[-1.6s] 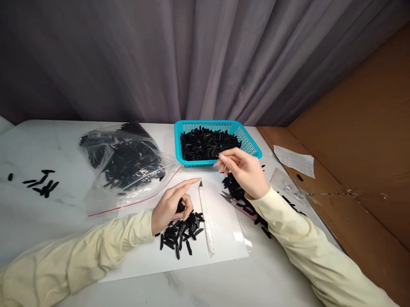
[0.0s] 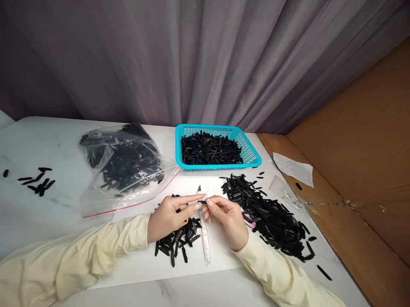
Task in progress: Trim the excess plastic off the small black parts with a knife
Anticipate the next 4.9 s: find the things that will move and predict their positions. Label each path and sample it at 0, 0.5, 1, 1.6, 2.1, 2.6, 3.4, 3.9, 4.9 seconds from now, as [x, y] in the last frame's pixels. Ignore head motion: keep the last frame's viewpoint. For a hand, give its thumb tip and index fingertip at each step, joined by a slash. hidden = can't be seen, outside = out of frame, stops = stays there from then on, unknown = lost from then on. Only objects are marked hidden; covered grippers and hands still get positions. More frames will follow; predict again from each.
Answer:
small black plastic part: [202, 201] [202, 202] [202, 202] [202, 202] [202, 204] [209, 188] hidden hidden hidden
handful of black plastic parts: [179, 209] [178, 212] [178, 212] [178, 212] [179, 212] [183, 216] [184, 214] [188, 212] [180, 214]
left hand: [199, 206]/[204, 198] [198, 207]/[204, 199] [198, 207]/[204, 197] [198, 207]/[203, 196] [200, 208]/[207, 200] [196, 199]/[203, 194] [194, 193]/[204, 191] [198, 197]/[201, 191] [190, 199]/[203, 191]
right hand: [207, 201]/[205, 209] [208, 201]/[204, 208] [208, 202]/[203, 205] [207, 206]/[203, 203] [206, 207]/[203, 201] [215, 188]/[211, 184] [190, 211]/[190, 212] [185, 216]/[193, 215] [197, 209]/[191, 214]

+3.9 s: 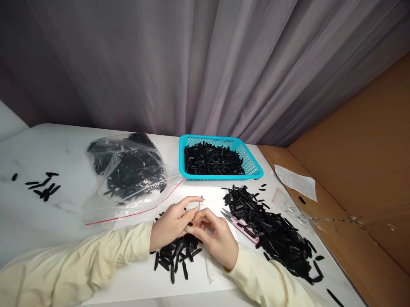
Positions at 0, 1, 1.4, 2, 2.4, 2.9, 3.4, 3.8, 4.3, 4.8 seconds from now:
handful of black plastic parts: [190, 223] [182, 224] [180, 224] [180, 225] [181, 225] [179, 226] [177, 223] [178, 223] [180, 225] hidden
left hand: [200, 208]/[203, 202] [193, 210]/[205, 201] [190, 208]/[202, 199] [192, 209]/[204, 201] [191, 209]/[202, 199] [192, 212]/[202, 199] [188, 206]/[201, 196] [187, 196]/[204, 200] [192, 198]/[193, 216] [202, 210]/[205, 211]
right hand: [187, 227]/[195, 227] [200, 220]/[194, 225] [199, 218]/[193, 219] [202, 217]/[196, 226] [201, 220]/[194, 225] [200, 221]/[196, 228] [204, 216]/[196, 217] [204, 186]/[200, 182] [187, 224]/[183, 232] [206, 218]/[196, 210]

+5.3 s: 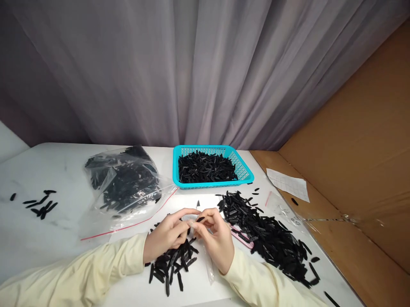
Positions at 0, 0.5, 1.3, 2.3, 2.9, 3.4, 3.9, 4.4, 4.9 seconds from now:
small black plastic part: [201, 219] [197, 218] [192, 214] [204, 184] hidden hidden hidden hidden hidden
left hand: [195, 219]/[201, 214] [194, 219]/[198, 211] [187, 212]/[195, 212] [178, 201]/[193, 201] [179, 202]/[193, 200] [183, 204]/[195, 201] [192, 214]/[193, 201] [193, 219]/[194, 203] [193, 219]/[192, 201]
right hand: [194, 220]/[200, 221] [198, 210]/[202, 222] [198, 205]/[196, 216] [207, 183]/[205, 191] [176, 225]/[176, 230] [179, 221]/[178, 224] [193, 223]/[188, 216] [194, 223]/[191, 222] [194, 222]/[191, 220]

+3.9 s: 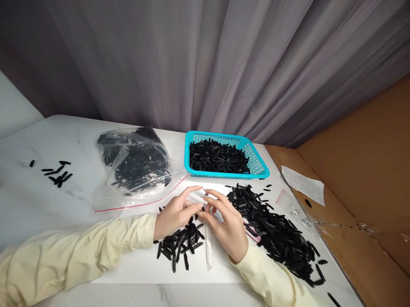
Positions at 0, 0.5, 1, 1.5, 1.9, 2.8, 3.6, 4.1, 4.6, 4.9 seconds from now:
small black plastic part: [203, 209] [203, 209] [205, 208] [203, 206] [203, 205] [205, 204] [223, 164] hidden hidden hidden
small black plastic part: hidden hidden hidden hidden hidden hidden hidden hidden [187, 209] [198, 210]
left hand: [203, 202]/[204, 190] [203, 207]/[205, 191] [203, 207]/[202, 189] [204, 200]/[203, 189] [203, 202]/[201, 187] [203, 200]/[201, 186] [192, 188]/[202, 187] [192, 191]/[202, 189] [195, 190]/[206, 200] [203, 200]/[208, 197]
right hand: [203, 211]/[200, 203] [204, 211]/[201, 210] [204, 210]/[202, 208] [210, 206]/[202, 209] [211, 206]/[205, 211] [212, 207]/[203, 205] [224, 170]/[220, 168] [185, 214]/[181, 217] [189, 207]/[188, 208] [203, 206]/[206, 204]

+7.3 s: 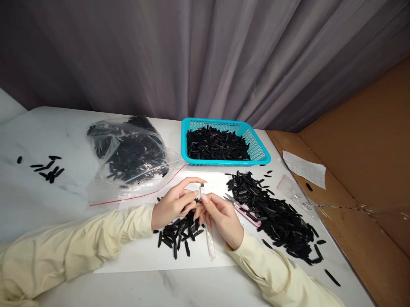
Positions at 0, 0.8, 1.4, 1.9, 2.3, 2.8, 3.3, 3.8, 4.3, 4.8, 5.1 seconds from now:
small black plastic part: [198, 200] [217, 147] hidden hidden hidden hidden hidden hidden hidden hidden hidden
small black plastic part: hidden hidden hidden [194, 196] [198, 199] [198, 199] [198, 199] [197, 199] [198, 200] stops
left hand: [201, 190]/[206, 184] [191, 179]/[204, 179] [192, 179]/[203, 179] [198, 184]/[206, 184] [201, 190]/[204, 182] stops
right hand: [202, 195]/[198, 208] [214, 151]/[220, 145] [183, 206]/[181, 204] [198, 197]/[195, 197] [204, 197]/[203, 202] [202, 197]/[199, 207] [203, 198]/[201, 204] stops

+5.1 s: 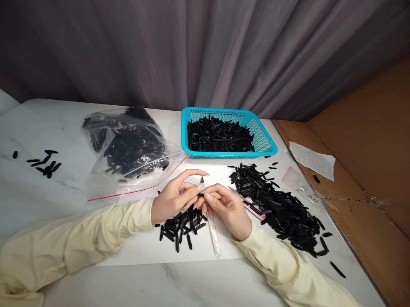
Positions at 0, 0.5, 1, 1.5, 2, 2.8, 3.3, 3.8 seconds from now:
left hand: [204, 185]/[207, 176] [204, 188]/[205, 173] [203, 188]/[205, 172] [202, 189]/[205, 172] [201, 189]/[205, 172] [201, 189]/[206, 174] [198, 189]/[204, 173] [198, 191]/[206, 176]

